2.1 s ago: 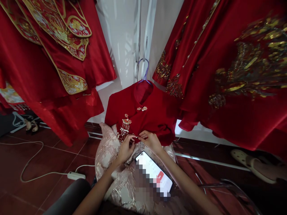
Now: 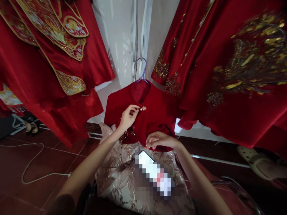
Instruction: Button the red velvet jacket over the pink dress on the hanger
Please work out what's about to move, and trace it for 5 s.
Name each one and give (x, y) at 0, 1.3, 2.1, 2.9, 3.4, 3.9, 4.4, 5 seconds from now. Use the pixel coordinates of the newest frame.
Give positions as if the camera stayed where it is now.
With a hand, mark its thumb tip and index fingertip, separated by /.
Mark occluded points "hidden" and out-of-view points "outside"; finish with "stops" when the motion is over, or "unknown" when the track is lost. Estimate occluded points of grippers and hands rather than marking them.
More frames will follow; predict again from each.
red velvet jacket: (141, 117) (147, 117) (139, 105) (112, 135) stops
pink brocade dress: (131, 173) (131, 173) (131, 173) (138, 151) (137, 151) (138, 155) stops
purple wire hanger: (142, 78) (142, 78) (142, 78) (142, 78) (142, 78) (142, 78) (142, 78) (145, 87)
left hand: (139, 112)/(139, 110) (129, 101)/(132, 92) (113, 93)/(113, 91) (120, 96)/(121, 100) (108, 108)/(107, 112) (142, 112)/(141, 113) (143, 119)/(142, 121) (154, 118)/(154, 121)
right hand: (150, 147)/(147, 145) (141, 91)/(147, 92) (162, 98)/(169, 102) (172, 92)/(172, 94) (180, 101)/(181, 104) (167, 111)/(168, 114) (189, 102)/(189, 103) (174, 87)/(171, 90)

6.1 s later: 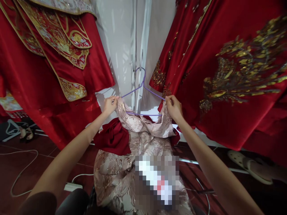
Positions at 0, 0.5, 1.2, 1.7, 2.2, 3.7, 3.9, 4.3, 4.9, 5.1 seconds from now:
red velvet jacket: (114, 137) (113, 137) (143, 120) (127, 120) (131, 112) (139, 118) (139, 120) stops
pink brocade dress: (137, 155) (137, 155) (143, 155) (131, 173) stops
purple wire hanger: (143, 94) (143, 94) (144, 95) (141, 85) stops
left hand: (118, 98)/(118, 103) (105, 130)/(105, 128) (136, 92)/(137, 93) (133, 100)/(130, 103) (129, 101)/(128, 102) (131, 111)/(129, 111) (139, 116)/(136, 114) (138, 122)/(133, 114) (138, 120)/(138, 120) (138, 120)/(138, 119)
right hand: (168, 97)/(167, 101) (167, 98)/(167, 102) (167, 102)/(166, 108) (148, 107)/(153, 109) (168, 98)/(168, 94) (148, 114)/(151, 112) (143, 115)/(143, 114) (145, 119)/(142, 115) (142, 116)/(142, 114) (143, 117)/(142, 114)

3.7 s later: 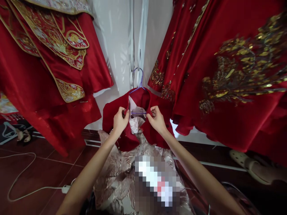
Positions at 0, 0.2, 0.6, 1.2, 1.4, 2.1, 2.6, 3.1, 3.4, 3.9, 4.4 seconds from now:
left hand: (129, 112)/(127, 112) (138, 117)/(135, 115) (137, 123)/(132, 116) (137, 122)/(137, 121) (137, 121)/(137, 121) (137, 121)/(138, 122) (137, 118)/(139, 118) (138, 118)/(138, 120) (139, 118)/(139, 119) (139, 118)/(137, 117) (136, 122)/(141, 121)
right hand: (147, 115)/(150, 112) (142, 116)/(142, 115) (144, 120)/(141, 116) (141, 118)/(141, 115) (142, 118)/(141, 115) (140, 119)/(139, 114) (140, 122)/(141, 113) (140, 123)/(141, 114) (140, 122)/(141, 113) (142, 129)/(145, 117) (156, 123)/(153, 125)

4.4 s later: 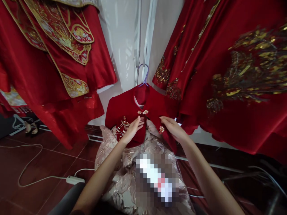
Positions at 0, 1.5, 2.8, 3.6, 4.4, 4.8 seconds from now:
left hand: (140, 119)/(145, 118) (125, 122)/(122, 119) (124, 120)/(123, 118) (133, 137)/(134, 138) (133, 140)/(133, 137) (131, 142)/(132, 138)
right hand: (160, 121)/(157, 122) (130, 121)/(131, 117) (131, 120)/(130, 119) (142, 140)/(142, 140) (142, 138)/(143, 137) (137, 144)/(138, 143)

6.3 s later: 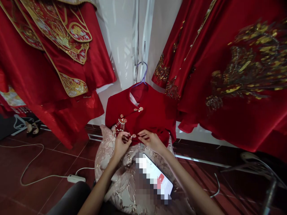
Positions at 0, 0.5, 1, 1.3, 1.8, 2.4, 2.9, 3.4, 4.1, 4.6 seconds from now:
red velvet jacket: (141, 117) (141, 117) (140, 117) (140, 117) (140, 117) (142, 117) (143, 116) (142, 118) (133, 108) (109, 134)
pink brocade dress: (131, 173) (131, 173) (131, 173) (131, 173) (131, 173) (131, 173) (131, 173) (131, 173) (131, 173) (136, 151)
left hand: (131, 139)/(129, 135) (132, 139)/(132, 137) (132, 139)/(132, 138) (131, 130)/(131, 131) (126, 120)/(125, 120) (141, 111)/(140, 110) (142, 109)/(141, 110) (127, 103)/(127, 90) (112, 97)/(114, 93) (110, 119)/(111, 114)
right hand: (140, 138)/(138, 135) (137, 139)/(135, 134) (136, 141)/(135, 137) (137, 142)/(138, 138) (137, 141)/(139, 138) (144, 144)/(148, 142) (146, 149)/(145, 143) (132, 104)/(147, 100) (156, 101)/(170, 97) (173, 95)/(176, 103)

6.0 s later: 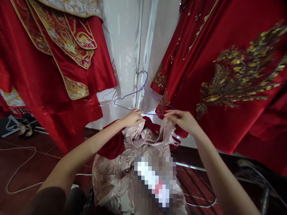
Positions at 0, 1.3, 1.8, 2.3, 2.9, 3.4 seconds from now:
left hand: (144, 121)/(142, 122) (143, 127)/(141, 129) (152, 128)/(148, 131) (118, 110)/(119, 114) (115, 108)/(116, 110) (121, 116)/(111, 103)
right hand: (167, 116)/(166, 116) (182, 110)/(182, 109) (166, 98)/(166, 98) (167, 98)/(168, 98) (168, 97)/(169, 98) (165, 99)/(166, 102)

